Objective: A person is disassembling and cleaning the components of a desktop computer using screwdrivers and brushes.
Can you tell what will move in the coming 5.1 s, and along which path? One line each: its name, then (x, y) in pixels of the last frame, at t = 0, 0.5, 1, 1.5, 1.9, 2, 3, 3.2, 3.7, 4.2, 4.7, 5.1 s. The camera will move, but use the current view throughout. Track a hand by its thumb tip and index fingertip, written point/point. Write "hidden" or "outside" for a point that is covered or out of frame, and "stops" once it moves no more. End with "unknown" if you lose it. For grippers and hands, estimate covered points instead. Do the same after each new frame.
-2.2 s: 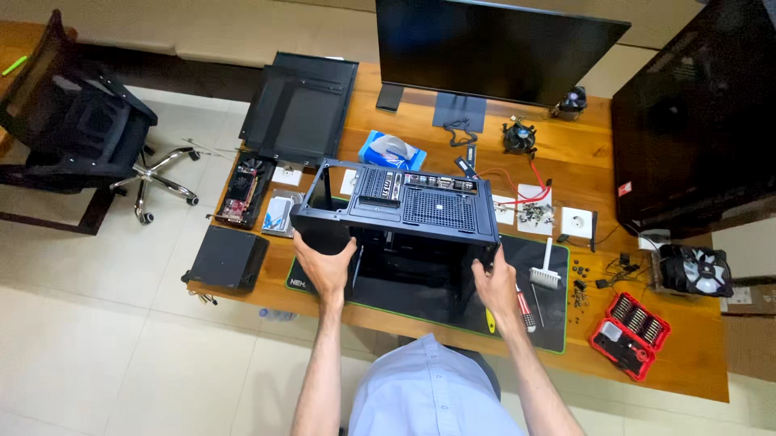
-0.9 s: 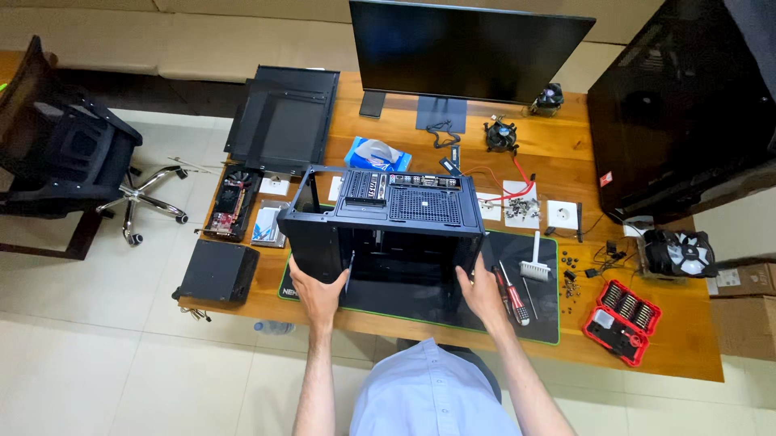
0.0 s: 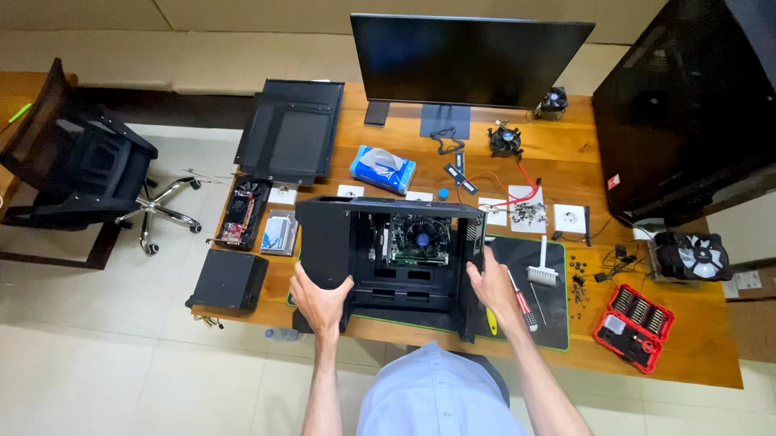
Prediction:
black open computer case: (389, 260) (389, 271) (394, 274) (395, 272) (401, 275) (401, 274) (394, 276) (388, 278) (401, 283) (405, 283) (404, 275) (403, 277)
left hand: (347, 282)/(299, 262) (349, 283)/(304, 263) (358, 279)/(316, 262) (345, 266)/(314, 257) (377, 230)/(374, 209) (380, 228)/(376, 210) (355, 241)/(349, 240) (337, 247)/(330, 249) (344, 275)/(336, 278) (348, 282)/(339, 286) (381, 288)/(379, 279) (416, 304)/(411, 309)
right hand: (473, 266)/(476, 252) (472, 272)/(480, 260) (469, 271)/(479, 261) (459, 309)/(478, 285) (452, 323)/(481, 299) (453, 331)/(475, 301) (494, 268)/(482, 245) (469, 241)/(458, 225) (457, 214)/(448, 209) (461, 218)/(458, 194) (429, 321)/(429, 308) (430, 317)/(432, 313)

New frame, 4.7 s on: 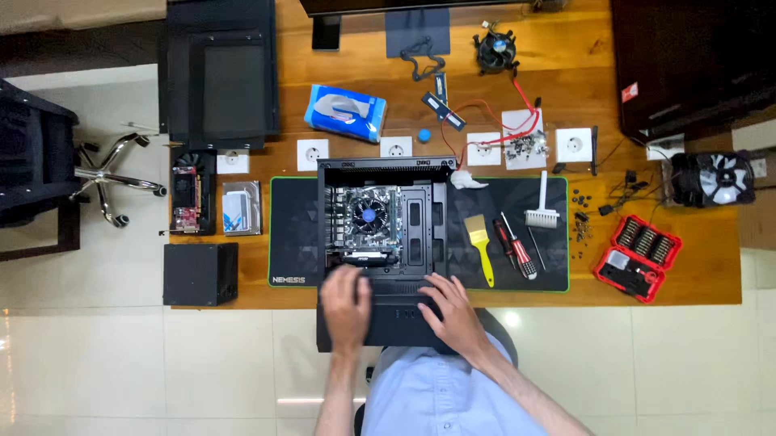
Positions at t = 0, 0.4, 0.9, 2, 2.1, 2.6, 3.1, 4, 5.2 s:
red and black bit screwdriver: (506, 242) (506, 242) (506, 242) (506, 242) (506, 242) (509, 260) (508, 250) (511, 243) (614, 271)
left hand: (363, 279)/(359, 269) (404, 287)/(400, 290) (400, 286)/(398, 290) (509, 285)/(511, 286) (513, 280)/(514, 285) (508, 250)/(506, 254) (512, 254)/(508, 257) (512, 247)/(509, 246) (568, 251)/(576, 252)
right hand: (420, 307)/(419, 291) (421, 298)/(424, 292) (420, 299)/(420, 295) (514, 295)/(509, 285) (521, 295)/(517, 280) (529, 289)/(520, 265) (533, 280)/(517, 261) (506, 278)/(500, 248) (618, 258)/(612, 258)

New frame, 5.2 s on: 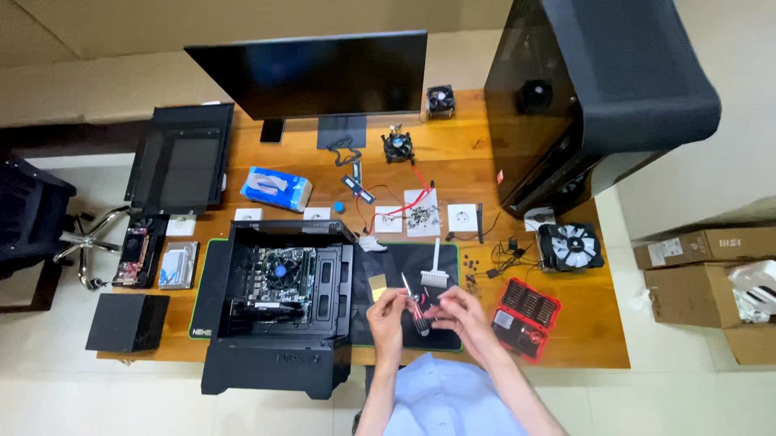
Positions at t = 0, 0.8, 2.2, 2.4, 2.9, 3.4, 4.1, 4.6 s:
red and black bit screwdriver: (441, 312) (449, 330) (483, 360) (484, 356) (477, 352) (477, 350) (463, 313) (462, 313)
long metal screwdriver extension shaft: (430, 303) (430, 303) (430, 303) (430, 303) (430, 303) (435, 303) (446, 315) (423, 301)
left hand: (403, 294)/(408, 295) (427, 275)/(434, 275) (450, 317)/(446, 314) (451, 317)/(444, 314) (432, 312)/(431, 319) (440, 318)/(437, 320) (436, 339)/(439, 332) (416, 289)/(421, 285)
right hand: (441, 301)/(440, 301) (446, 316)/(441, 329) (480, 338)/(472, 345) (480, 335)/(472, 344) (472, 333)/(465, 342) (473, 330)/(466, 339) (450, 306)/(446, 307) (460, 303)/(447, 301)

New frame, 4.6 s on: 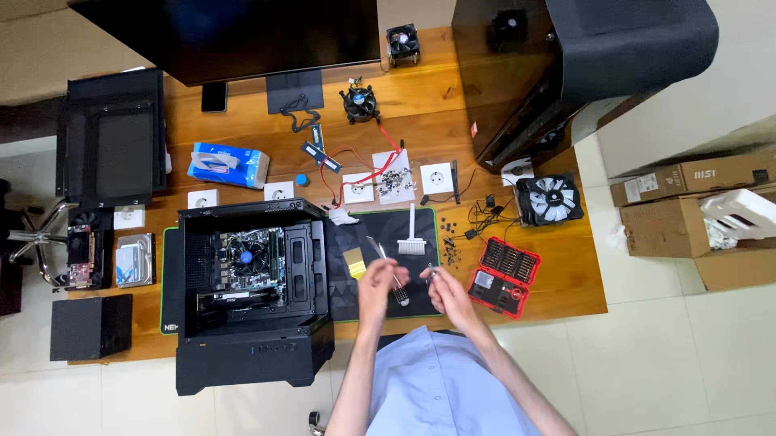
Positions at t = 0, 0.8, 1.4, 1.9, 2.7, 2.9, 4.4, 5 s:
red and black bit screwdriver: (439, 288) (438, 297) (437, 295) (434, 295) (440, 306) (449, 307) (457, 308) (450, 293)
long metal screwdriver extension shaft: (398, 280) (412, 275) (409, 273) (406, 272) (405, 266) (413, 270) (431, 272) (423, 261)
left hand: (388, 268)/(394, 263) (402, 262)/(407, 256) (400, 263)/(406, 259) (402, 263)/(410, 263) (413, 272)/(421, 272) (422, 274)/(428, 277) (415, 253)/(415, 247) (408, 248)/(410, 242)
right hand: (436, 277)/(423, 276) (427, 292)/(416, 292) (422, 288)/(415, 283) (421, 287)/(415, 284) (430, 285)/(427, 304) (434, 295)/(431, 304) (449, 297)/(441, 294) (444, 286)/(435, 284)

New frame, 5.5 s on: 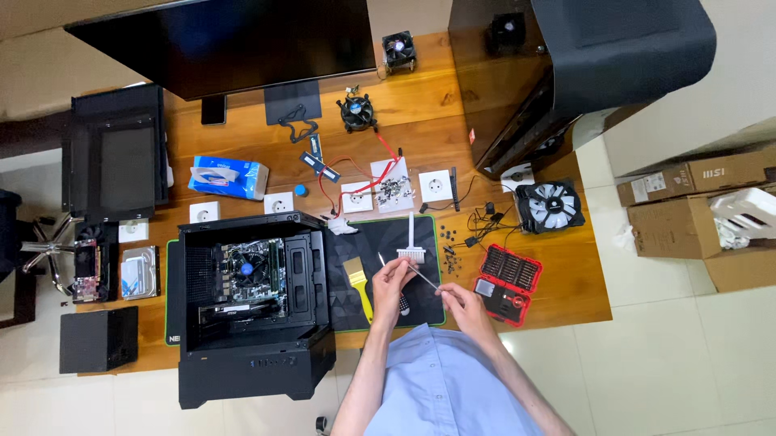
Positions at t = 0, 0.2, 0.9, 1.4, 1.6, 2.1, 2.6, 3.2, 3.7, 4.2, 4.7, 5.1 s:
red and black bit screwdriver: (452, 300) (446, 309) (427, 312) (411, 316) (394, 314) (348, 311) (297, 332) (295, 328) (337, 320) (288, 305) (237, 267) (239, 246)
long metal screwdriver extension shaft: (421, 275) (417, 279) (377, 282) (360, 293) (341, 298) (279, 312) (241, 320) (241, 303) (294, 299) (242, 286) (210, 258) (215, 240)
left hand: (405, 263)/(409, 258) (403, 264)/(408, 260) (352, 268)/(357, 264) (326, 280)/(332, 275) (308, 286)/(314, 282) (282, 314)/(284, 298) (273, 331)/(278, 315) (246, 333)/(258, 314) (183, 328)/(198, 327) (219, 326)/(225, 320) (227, 277)/(220, 250) (239, 260)/(232, 236)
right hand: (445, 293)/(437, 292) (438, 297)/(430, 301) (423, 308)/(418, 304) (404, 306)/(401, 303) (388, 312)/(389, 305) (347, 316)/(347, 304) (298, 331)/(294, 323) (294, 331)/(295, 317) (347, 321)/(342, 312) (295, 305)/(294, 296) (232, 270)/(233, 260) (237, 249)/(234, 240)

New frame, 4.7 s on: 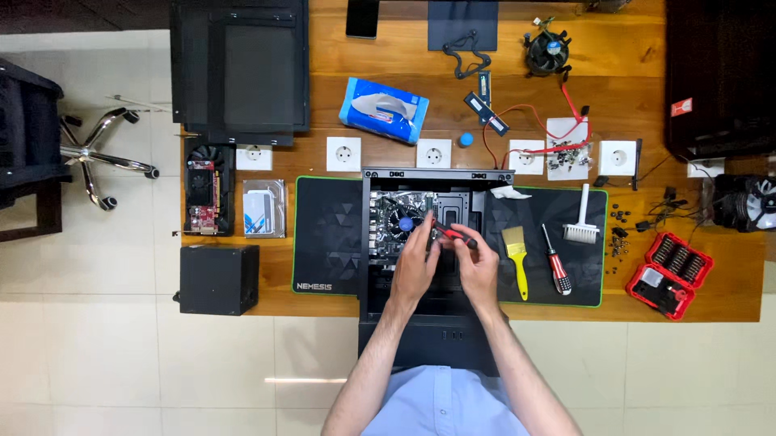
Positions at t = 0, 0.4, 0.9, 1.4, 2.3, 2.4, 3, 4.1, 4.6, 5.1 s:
red and black bit screwdriver: (458, 236) (447, 209) (442, 207) (439, 207) (403, 190) (399, 189) (392, 193) (405, 198) (406, 198) (400, 197)
long metal screwdriver extension shaft: (418, 219) (406, 195) (402, 195) (401, 195) hidden hidden hidden hidden hidden hidden
left hand: (435, 244)/(432, 212) (431, 223)/(422, 193) (428, 224)/(417, 191) (427, 223)/(417, 189) (423, 222)/(389, 185) (417, 221)/(388, 186) (399, 207)/(389, 187) (409, 194)/(404, 177) (410, 197)/(404, 182) (402, 195)/(398, 184)
right hand: (455, 239)/(450, 226) (443, 212)/(438, 201) (441, 211)/(434, 198) (436, 211)/(432, 199) (390, 192)/(394, 186) (388, 190)/(390, 183) (392, 200)/(384, 193) (409, 194)/(395, 188) (406, 196)/(394, 189) (404, 201)/(393, 202)

